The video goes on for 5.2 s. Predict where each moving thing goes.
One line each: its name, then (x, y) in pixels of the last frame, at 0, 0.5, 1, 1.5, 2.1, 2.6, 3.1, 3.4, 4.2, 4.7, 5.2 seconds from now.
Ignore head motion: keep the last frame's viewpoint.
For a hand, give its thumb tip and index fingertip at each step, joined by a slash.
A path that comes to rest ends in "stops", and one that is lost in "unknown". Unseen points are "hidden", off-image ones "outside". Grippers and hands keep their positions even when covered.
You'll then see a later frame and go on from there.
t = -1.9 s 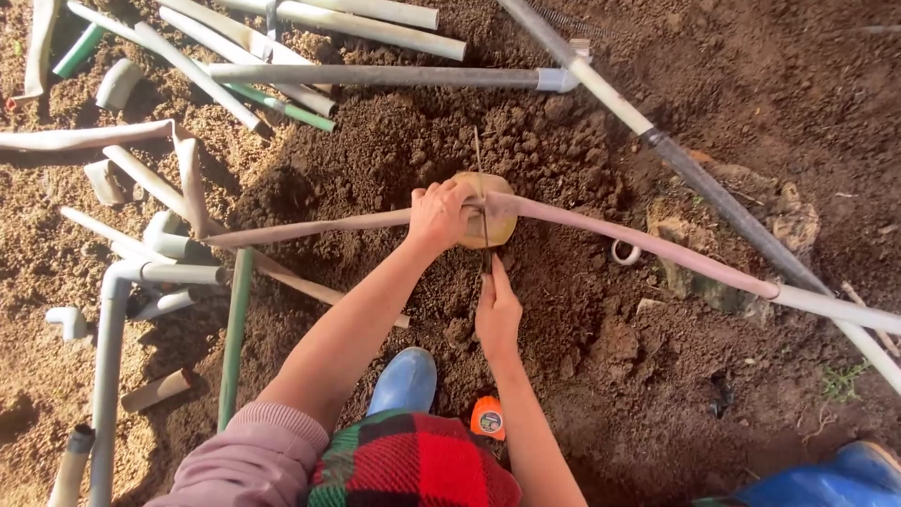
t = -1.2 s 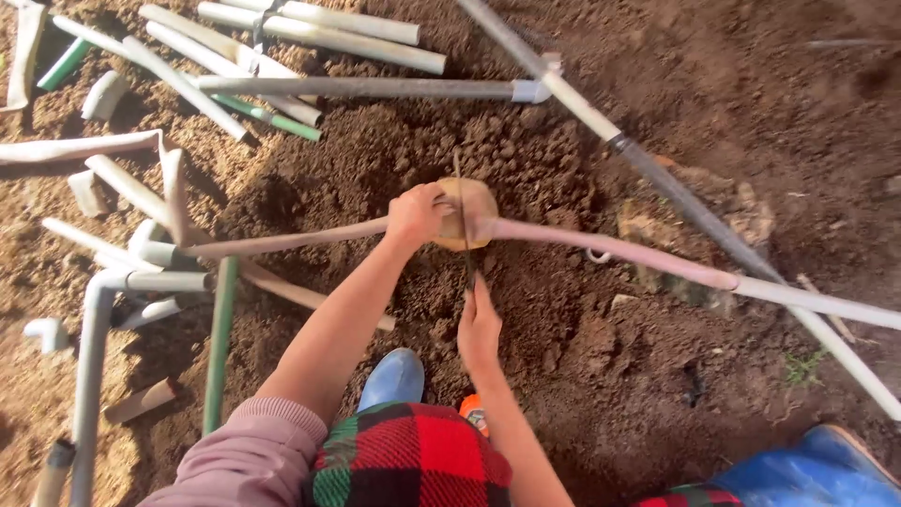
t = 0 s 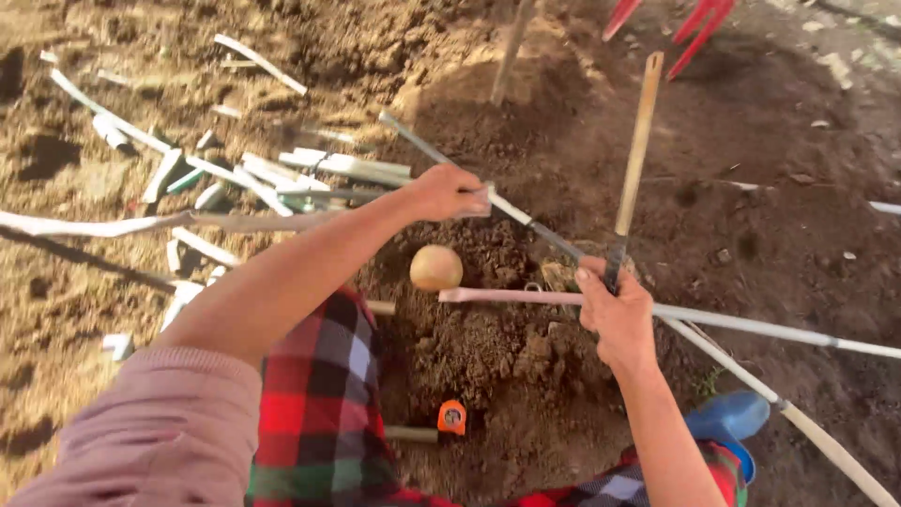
hand saw with black handle: (629, 197) (541, 235) (529, 228) (616, 278) (663, 297) (651, 299) (656, 297) (656, 263) (654, 275) (653, 293) (671, 287)
long flat pink hose: (211, 220) (204, 243) (262, 254) (338, 275) (351, 279) (347, 280) (357, 265) (360, 246) (373, 253) stops
left hand: (486, 202)/(474, 206) (510, 264)/(516, 279) (510, 276)/(520, 278) (427, 300)/(416, 294) (403, 307)/(401, 291) (423, 292)/(418, 291) (425, 274)/(419, 271) (429, 257)/(423, 257) (430, 258)/(424, 257) (433, 262)/(425, 262) (440, 266)/(433, 265)
right hand: (586, 273)/(581, 263) (514, 275)/(518, 283) (500, 289)/(501, 282) (569, 302)/(579, 311) (615, 308)/(622, 313) (612, 307)/(618, 314) (615, 308)/(623, 310) (615, 276)/(625, 282) (619, 293)/(619, 303) (610, 301)/(617, 305) (628, 299)/(637, 303)

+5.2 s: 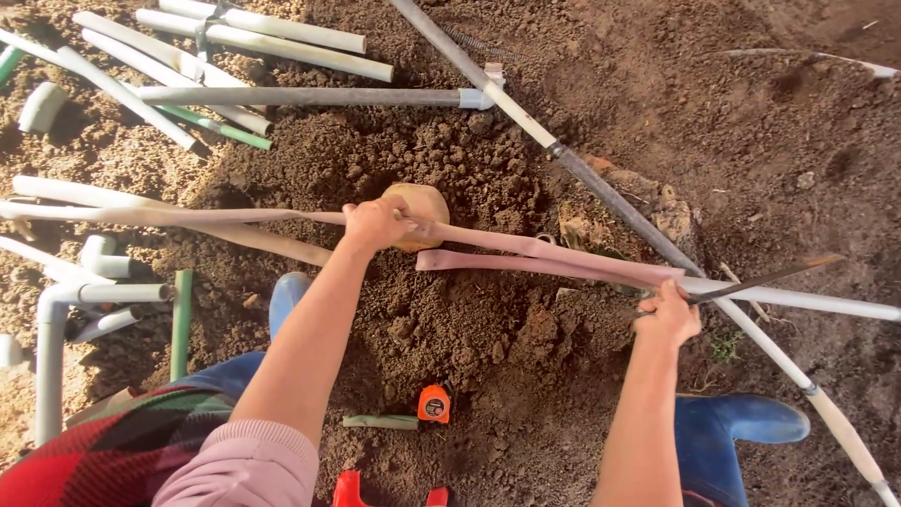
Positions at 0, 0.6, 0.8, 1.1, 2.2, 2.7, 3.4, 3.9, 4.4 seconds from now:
hand saw with black handle: (739, 286) (748, 283) (745, 283) (744, 286) (568, 298) (429, 293) (411, 282) (411, 286) (409, 249)
left hand: (415, 226)/(405, 220) (408, 235)/(397, 227) (410, 231)/(396, 222) (404, 227)/(401, 222) (405, 222)/(399, 214) (405, 220)/(399, 212) (405, 216)/(400, 206) (400, 223)/(402, 212) (394, 222)/(401, 220)
right hand: (671, 288)/(683, 298) (682, 282)/(692, 288) (682, 280)/(697, 289) (681, 283)/(690, 292) (590, 298)/(579, 283) (430, 329)/(435, 312) (412, 327)/(417, 306) (409, 327)/(415, 307) (406, 287)/(414, 268)

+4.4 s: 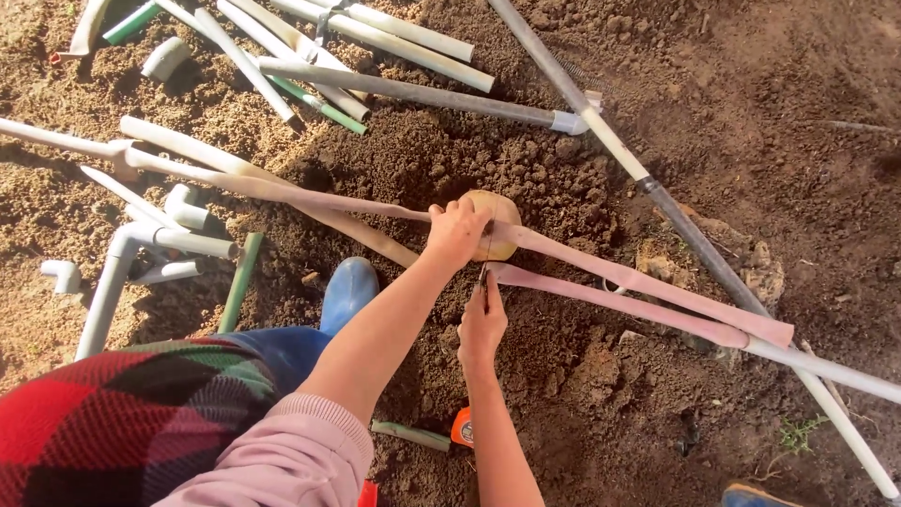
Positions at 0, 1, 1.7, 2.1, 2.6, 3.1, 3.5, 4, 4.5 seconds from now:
hand saw with black handle: (489, 253) (501, 238) stops
right hand: (479, 291)/(489, 274) (491, 289)/(498, 274) (497, 279)/(502, 265) (497, 289)/(500, 274) stops

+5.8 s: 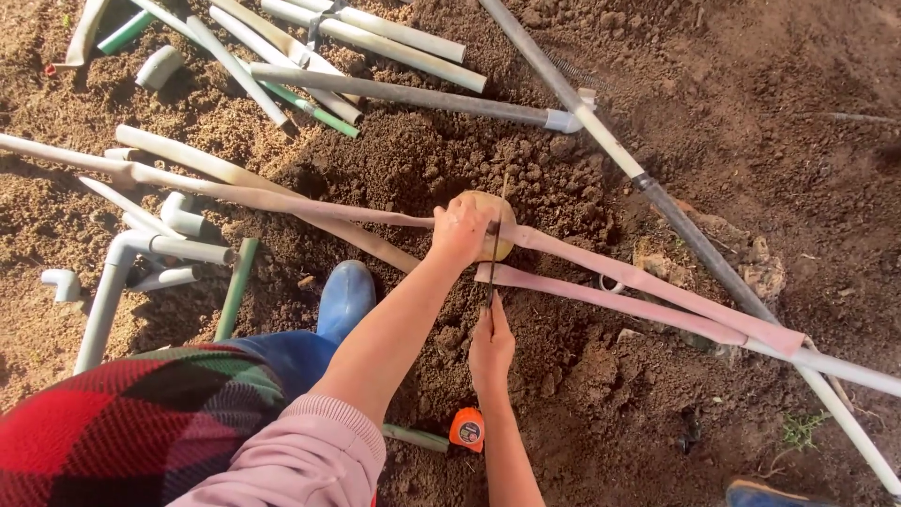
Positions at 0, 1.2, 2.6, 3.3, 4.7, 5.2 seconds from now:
hand saw with black handle: (496, 253) (503, 260) (502, 233) (499, 245) (495, 251) (491, 265)
long flat pink hose: (401, 220) (368, 216) (406, 221) stops
left hand: (477, 227)/(484, 222) (449, 230)/(447, 224) (481, 240)/(484, 228) (479, 237)/(481, 223) (474, 225)/(479, 225) (479, 227)/(480, 223)
right hand: (485, 317)/(494, 300) (502, 286)/(508, 272) (497, 275)/(502, 255) (489, 287)/(499, 264) (483, 303)/(495, 285) (480, 320)/(491, 301)

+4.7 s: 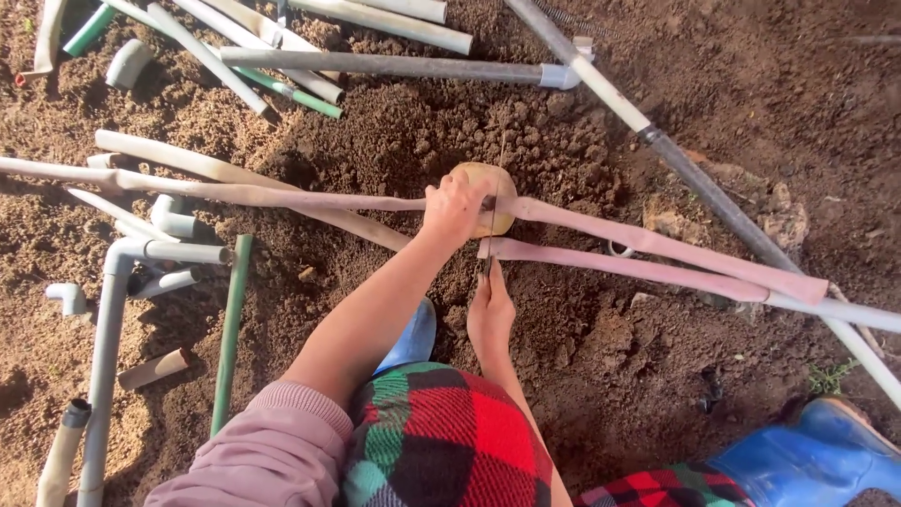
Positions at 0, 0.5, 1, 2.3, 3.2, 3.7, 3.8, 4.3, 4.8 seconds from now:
hand saw with black handle: (493, 225) (490, 240) (493, 244) (496, 206) (493, 246) (491, 246) (492, 237) (494, 244) (494, 245)
left hand: (470, 200)/(475, 199) (476, 201)/(477, 197) (480, 227)/(479, 194) (480, 219)/(483, 192) (475, 206)/(480, 199) (467, 205)/(478, 203) (466, 204)/(478, 202) (478, 220)/(476, 202) (479, 212)/(478, 198)
right hand: (484, 281)/(495, 260) (483, 299)/(493, 278) (487, 307)/(497, 286) (492, 252)/(500, 229) (488, 302)/(498, 283) (485, 305)/(497, 284) (487, 295)/(497, 274) (486, 302)/(499, 281) (486, 303)/(499, 284)

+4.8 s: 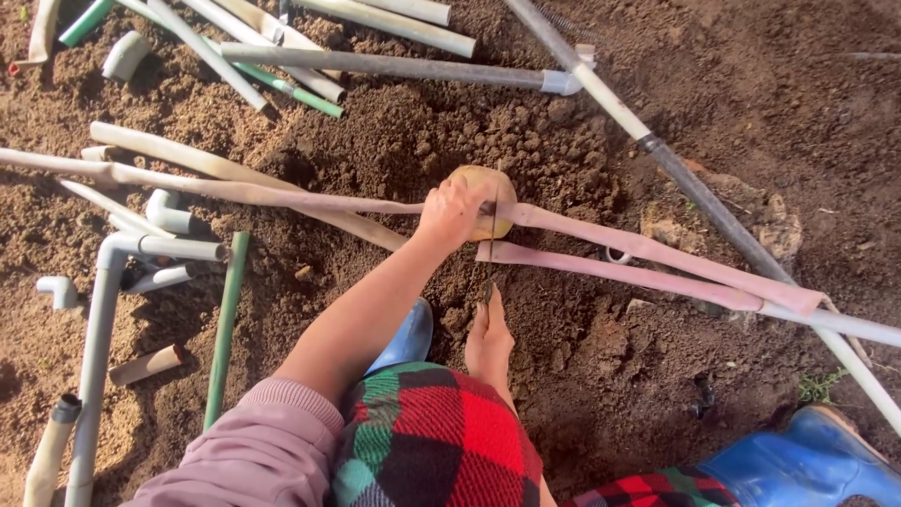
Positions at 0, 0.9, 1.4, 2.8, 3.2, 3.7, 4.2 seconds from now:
hand saw with black handle: (493, 248) (496, 204) (495, 224) (497, 208) (488, 246) (499, 235) (489, 245)
right hand: (483, 306)/(496, 287) (494, 246)/(502, 225) (489, 276)/(499, 256) (498, 253)/(495, 239) (484, 303)/(483, 287) (498, 288)/(497, 273) (484, 298)/(484, 284)

